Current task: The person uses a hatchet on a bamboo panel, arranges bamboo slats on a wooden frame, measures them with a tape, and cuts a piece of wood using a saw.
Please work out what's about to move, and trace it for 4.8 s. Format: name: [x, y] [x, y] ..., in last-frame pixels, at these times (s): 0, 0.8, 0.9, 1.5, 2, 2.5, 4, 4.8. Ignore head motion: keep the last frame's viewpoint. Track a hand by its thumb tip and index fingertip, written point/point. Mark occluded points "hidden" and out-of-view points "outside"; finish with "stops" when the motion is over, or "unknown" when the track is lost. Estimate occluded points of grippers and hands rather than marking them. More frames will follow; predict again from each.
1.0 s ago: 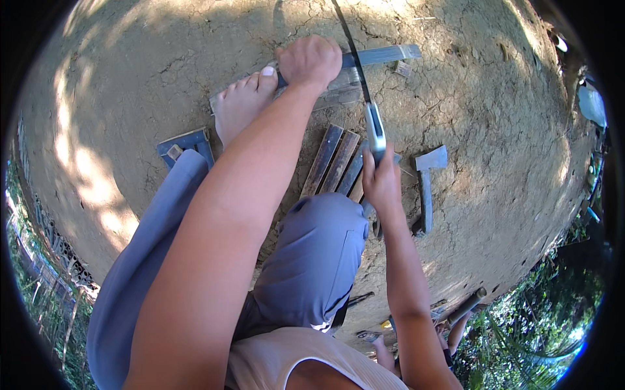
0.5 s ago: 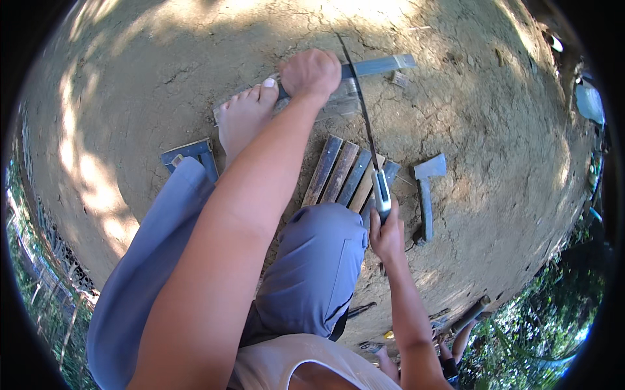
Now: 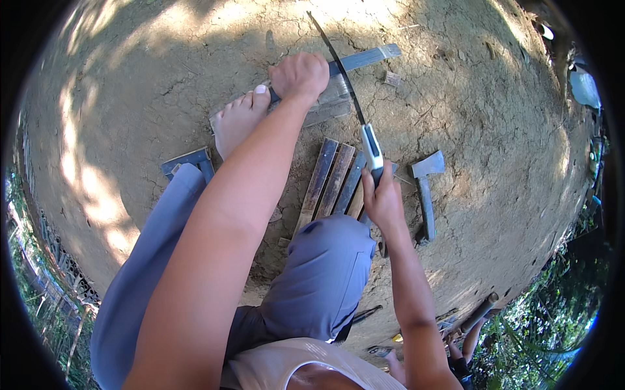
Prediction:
hand saw with white and black handle: [367, 132] [355, 112] [356, 109] [354, 106] [436, 222] [437, 270] [425, 279] [425, 279]
long dark bamboo strip: [327, 70] [329, 78] [328, 75] [308, 84] [302, 73] [344, 61] [325, 281] [313, 243]
short bamboo offcut: hidden hidden hidden [360, 76] [349, 73] [369, 104] [346, 315] [346, 315]
left hand: [314, 53]/[308, 75] [315, 52]/[309, 73] [316, 55]/[310, 76] [316, 60]/[310, 79] [314, 55]/[307, 53] [361, 70]/[342, 64] [322, 287]/[326, 278] [337, 256]/[344, 241]
right hand: [367, 177]/[379, 168] [359, 157]/[372, 148] [359, 169]/[372, 161] [354, 163]/[367, 152] [412, 245]/[420, 242] [415, 280]/[432, 279] [326, 288]/[332, 285] [365, 310]/[375, 306]

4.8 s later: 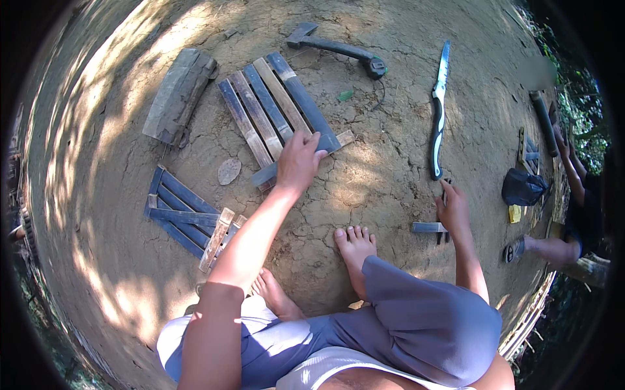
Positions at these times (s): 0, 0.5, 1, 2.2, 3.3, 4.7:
long dark bamboo strip: [291, 163] [302, 157] [307, 159] [308, 161] [306, 161] [314, 156]
left hand: [325, 155]/[315, 136] [265, 175]/[258, 169] [272, 179]/[268, 179] [273, 182]/[271, 184] [272, 181]/[270, 183] [296, 133]/[286, 121]
right hand: [435, 198]/[438, 182] [344, 153]/[337, 134] [345, 147]/[337, 130] [345, 150]/[339, 133] [345, 153]/[336, 133] [468, 190]/[473, 185]

